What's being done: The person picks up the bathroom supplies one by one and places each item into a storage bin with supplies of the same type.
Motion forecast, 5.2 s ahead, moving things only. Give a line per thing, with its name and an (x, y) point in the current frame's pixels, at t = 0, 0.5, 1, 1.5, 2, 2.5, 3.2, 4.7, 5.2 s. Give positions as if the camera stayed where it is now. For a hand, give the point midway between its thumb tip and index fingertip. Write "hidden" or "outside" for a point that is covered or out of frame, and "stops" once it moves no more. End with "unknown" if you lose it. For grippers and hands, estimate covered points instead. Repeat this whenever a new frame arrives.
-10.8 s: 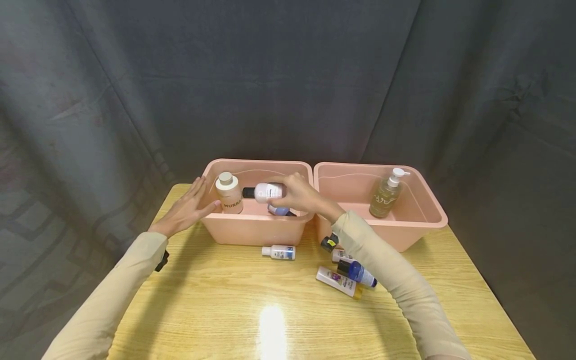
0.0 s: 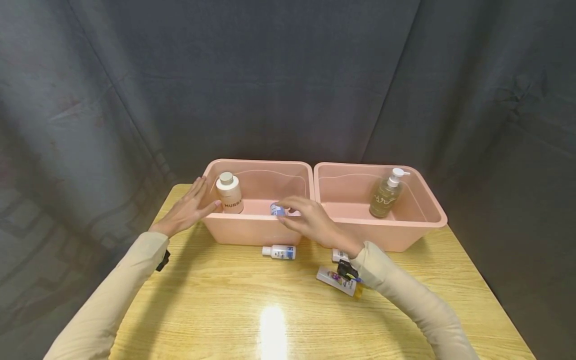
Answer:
right hand: (279, 213) (278, 222) (281, 229) (283, 236) (285, 243) (287, 246) (290, 247) (287, 259) (284, 257)

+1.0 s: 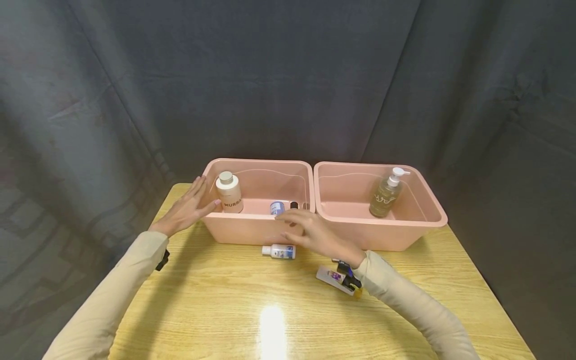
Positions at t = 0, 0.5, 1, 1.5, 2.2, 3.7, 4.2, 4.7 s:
right hand: (281, 228) (283, 235) (285, 242) (287, 245) (290, 247) (287, 259) stops

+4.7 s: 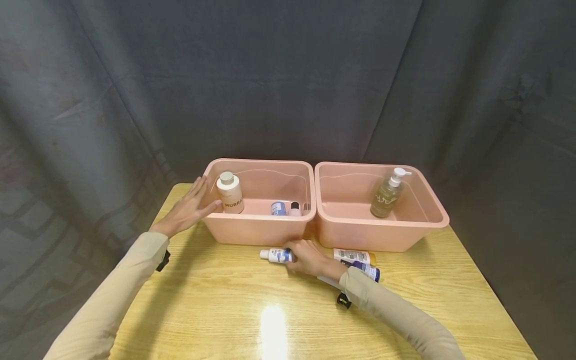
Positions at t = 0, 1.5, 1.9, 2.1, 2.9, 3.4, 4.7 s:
small white bottle with blue label: (277, 256) (277, 254) (276, 252) (275, 251) (275, 248) (274, 244) (272, 232)
right hand: (287, 259) (284, 253) (283, 252) (282, 251) (282, 246) (281, 242) (281, 228)

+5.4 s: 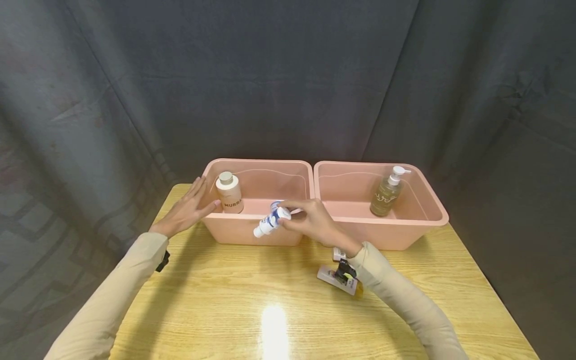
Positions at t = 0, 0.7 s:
right hand: (281, 216) (283, 202)

